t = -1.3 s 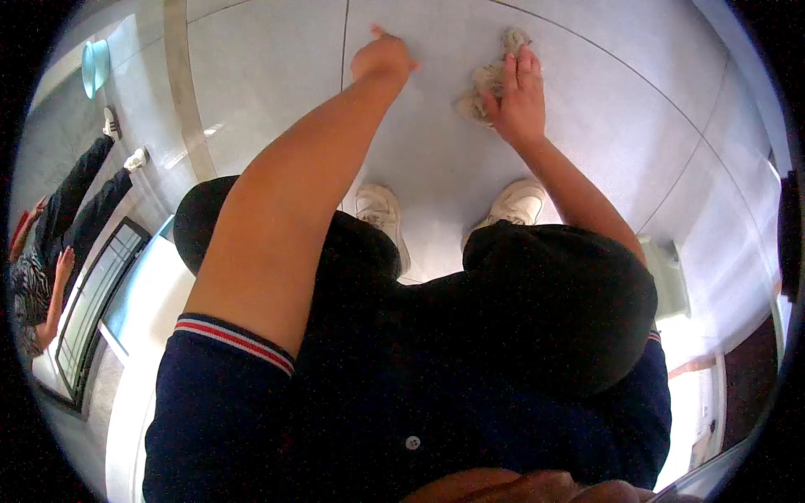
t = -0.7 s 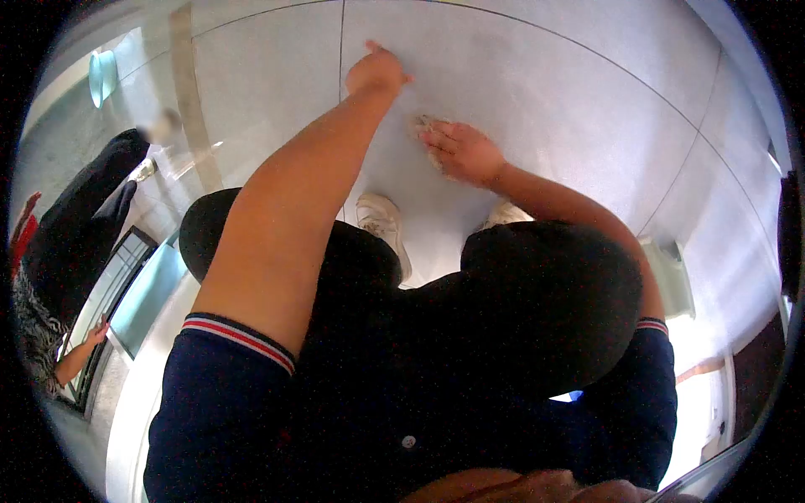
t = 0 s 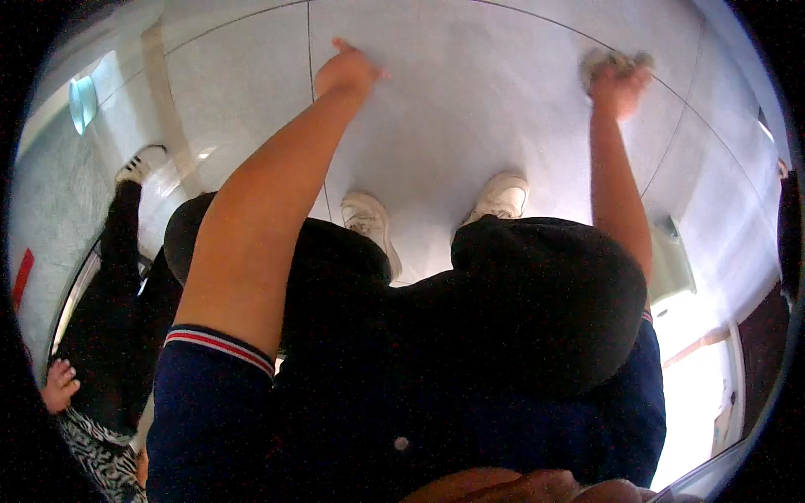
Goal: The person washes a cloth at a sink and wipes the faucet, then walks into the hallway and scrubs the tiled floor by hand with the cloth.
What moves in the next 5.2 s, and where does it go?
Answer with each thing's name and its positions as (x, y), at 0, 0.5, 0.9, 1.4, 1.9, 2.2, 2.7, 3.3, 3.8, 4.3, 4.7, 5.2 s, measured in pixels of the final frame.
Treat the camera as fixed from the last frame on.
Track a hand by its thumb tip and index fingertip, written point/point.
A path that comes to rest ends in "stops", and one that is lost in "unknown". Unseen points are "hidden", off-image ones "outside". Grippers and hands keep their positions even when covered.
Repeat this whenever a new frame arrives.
crumpled beige cloth: (613, 68) (486, 107) (652, 184) (556, 9) (583, 42) (664, 165) outside (506, 136) (548, 351) (503, 480) (535, 472) (632, 225)
left hand: (380, 75)/(332, 42) (377, 75)/(334, 41) (369, 75)/(333, 40) (375, 72)/(330, 39) (379, 75)/(332, 40) (371, 74)/(331, 42) (379, 75)/(332, 41) (368, 82)/(333, 62) (348, 297)/(346, 294) (310, 463)/(313, 460) (253, 458)/(254, 448) (351, 455)/(351, 449)
right hand: (608, 64)/(640, 64) (488, 116)/(480, 93) (663, 180)/(674, 180) (549, 13)/outside (567, 57)/(570, 33) (678, 166)/(682, 168) outside (513, 152)/(508, 135) (563, 350)/(577, 327) (521, 479)/(522, 467) (553, 473)/(558, 460) (642, 216)/(652, 198)

